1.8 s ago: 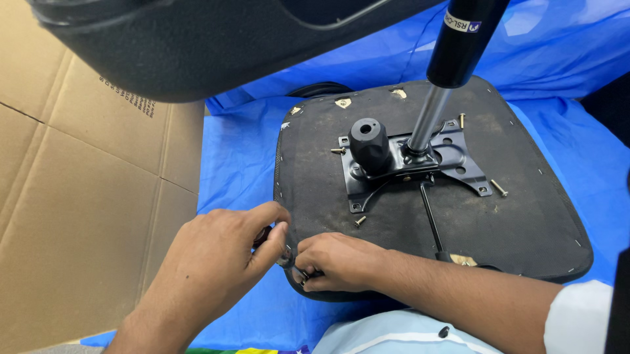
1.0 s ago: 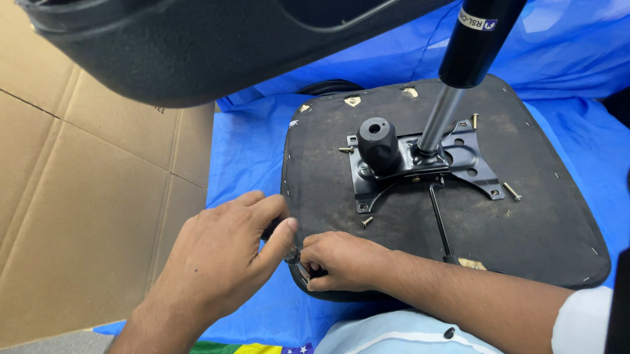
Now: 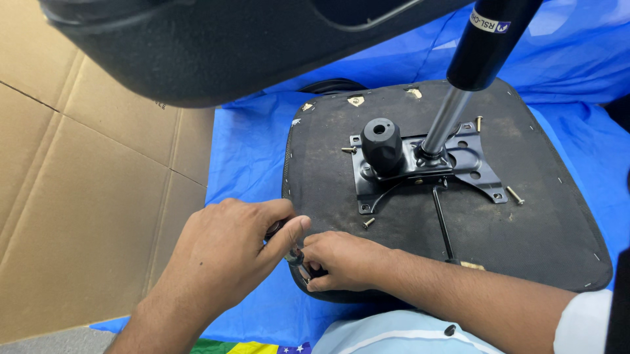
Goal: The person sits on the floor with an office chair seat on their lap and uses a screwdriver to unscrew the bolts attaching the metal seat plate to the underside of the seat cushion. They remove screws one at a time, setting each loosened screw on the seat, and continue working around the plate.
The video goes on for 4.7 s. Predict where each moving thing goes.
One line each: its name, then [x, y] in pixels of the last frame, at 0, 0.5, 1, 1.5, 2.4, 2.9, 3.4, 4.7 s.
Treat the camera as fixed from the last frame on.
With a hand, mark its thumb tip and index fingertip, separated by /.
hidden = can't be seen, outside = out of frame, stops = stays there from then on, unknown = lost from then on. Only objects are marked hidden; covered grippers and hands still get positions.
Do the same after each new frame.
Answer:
left hand: [293, 229]/[276, 238] [292, 224]/[275, 237] [276, 224]/[271, 226] [277, 225]/[267, 233] [282, 223]/[278, 210] [285, 228]/[277, 213] [289, 226]/[281, 217] [306, 233]/[284, 233]

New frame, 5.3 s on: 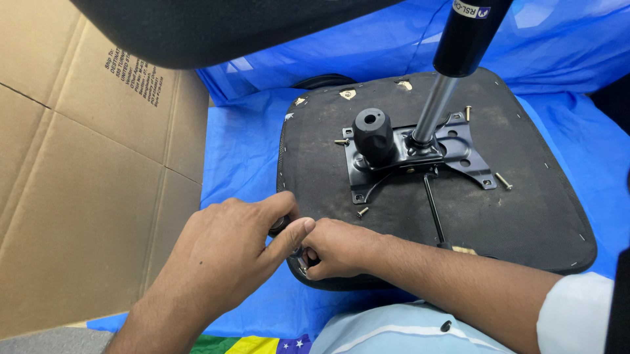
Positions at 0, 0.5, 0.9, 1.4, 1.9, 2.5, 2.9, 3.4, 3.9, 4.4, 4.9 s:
screwdriver with black and clear handle: [282, 228] [290, 244] stops
left hand: [296, 232]/[276, 232] [296, 219]/[274, 231] [288, 216]/[284, 215] [294, 216]/[286, 211] [294, 213]/[285, 212] [289, 211]/[279, 214] [292, 213]/[288, 208] [300, 212]/[293, 199] [291, 217]/[283, 213] [289, 214]/[282, 208] [298, 211]/[276, 221]

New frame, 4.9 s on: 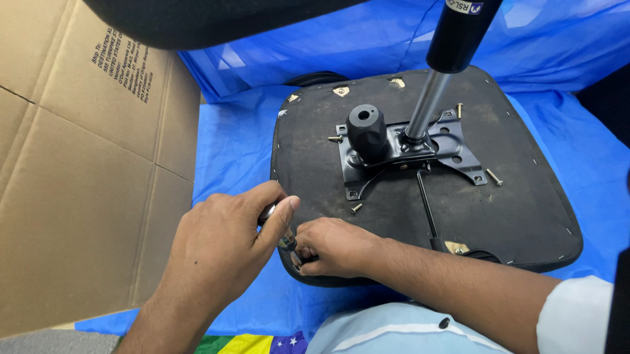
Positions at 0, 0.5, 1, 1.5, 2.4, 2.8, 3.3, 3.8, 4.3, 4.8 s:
left hand: [292, 208]/[270, 218] [290, 213]/[283, 210] [283, 212]/[282, 204] [278, 216]/[278, 207] [282, 215]/[283, 205] [286, 208]/[276, 212] [288, 217]/[266, 228] [280, 215]/[264, 226] [285, 215]/[267, 223] [287, 205]/[266, 206]

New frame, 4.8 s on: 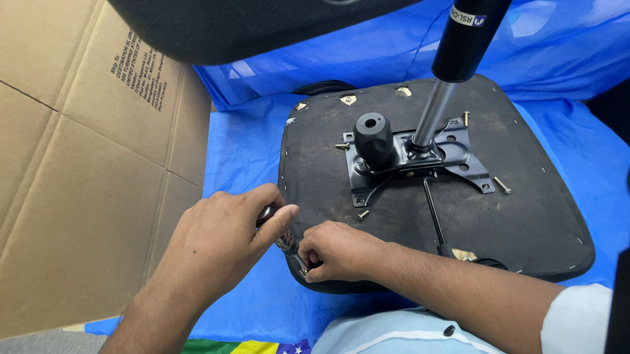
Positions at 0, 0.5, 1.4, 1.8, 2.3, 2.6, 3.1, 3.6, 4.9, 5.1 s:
screwdriver with black and clear handle: [283, 239] [289, 242] [284, 245] [283, 243] [285, 247] [283, 247] [284, 243] [285, 243] [266, 173] [290, 169]
left hand: [294, 210]/[273, 211] [299, 213]/[277, 222] [279, 214]/[282, 205] [271, 220]/[269, 217] [277, 224]/[273, 216] [275, 218]/[265, 220] [276, 212]/[267, 213] [280, 213]/[277, 214] [255, 164]/[252, 161] [279, 169]/[275, 164]

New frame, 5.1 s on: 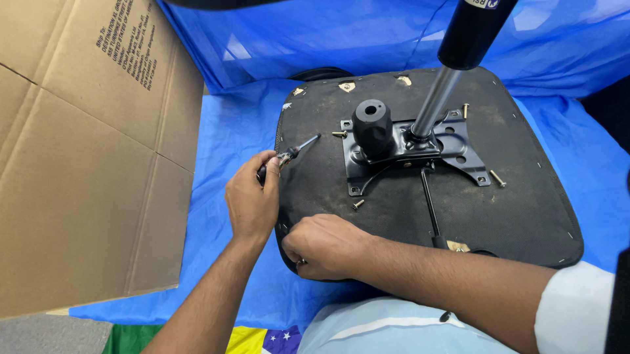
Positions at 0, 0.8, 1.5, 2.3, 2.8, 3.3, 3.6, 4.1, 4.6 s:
screwdriver with black and clear handle: [285, 157] [306, 154] [306, 155] [338, 213] [352, 221] [361, 212] [370, 218] [361, 222] [360, 219]
left hand: [275, 156]/[271, 152] [297, 169]/[292, 156] [298, 171]/[292, 157] [349, 194]/[341, 202] [368, 211]/[356, 214] [377, 214]/[368, 205] [371, 215]/[368, 201] [378, 218]/[367, 211] [389, 220]/[367, 214]
right hand: [307, 264]/[305, 263] [307, 261]/[308, 262] [400, 203]/[394, 196] [377, 262]/[374, 251] [377, 264]/[377, 256] [376, 268]/[380, 257] [375, 269]/[385, 255] [372, 263]/[380, 256] [373, 260]/[378, 257]

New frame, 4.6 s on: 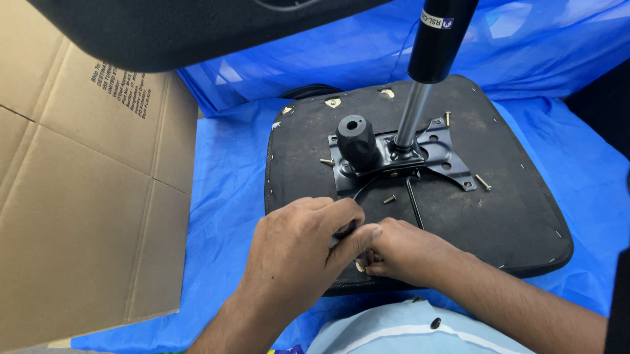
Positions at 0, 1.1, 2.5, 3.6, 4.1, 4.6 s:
screwdriver with black and clear handle: [345, 231] [357, 224] [373, 224] [370, 244] [379, 232] [381, 230]
left hand: [372, 232]/[353, 226] [389, 227]/[371, 206] [389, 245]/[390, 201] [397, 256]/[366, 235] [388, 252]/[388, 222] [391, 250]/[392, 219]
right hand: [366, 270]/[371, 266] [367, 266]/[373, 262] [358, 265]/[352, 240] [361, 270]/[369, 261] [365, 265]/[365, 251] [360, 263]/[360, 255]

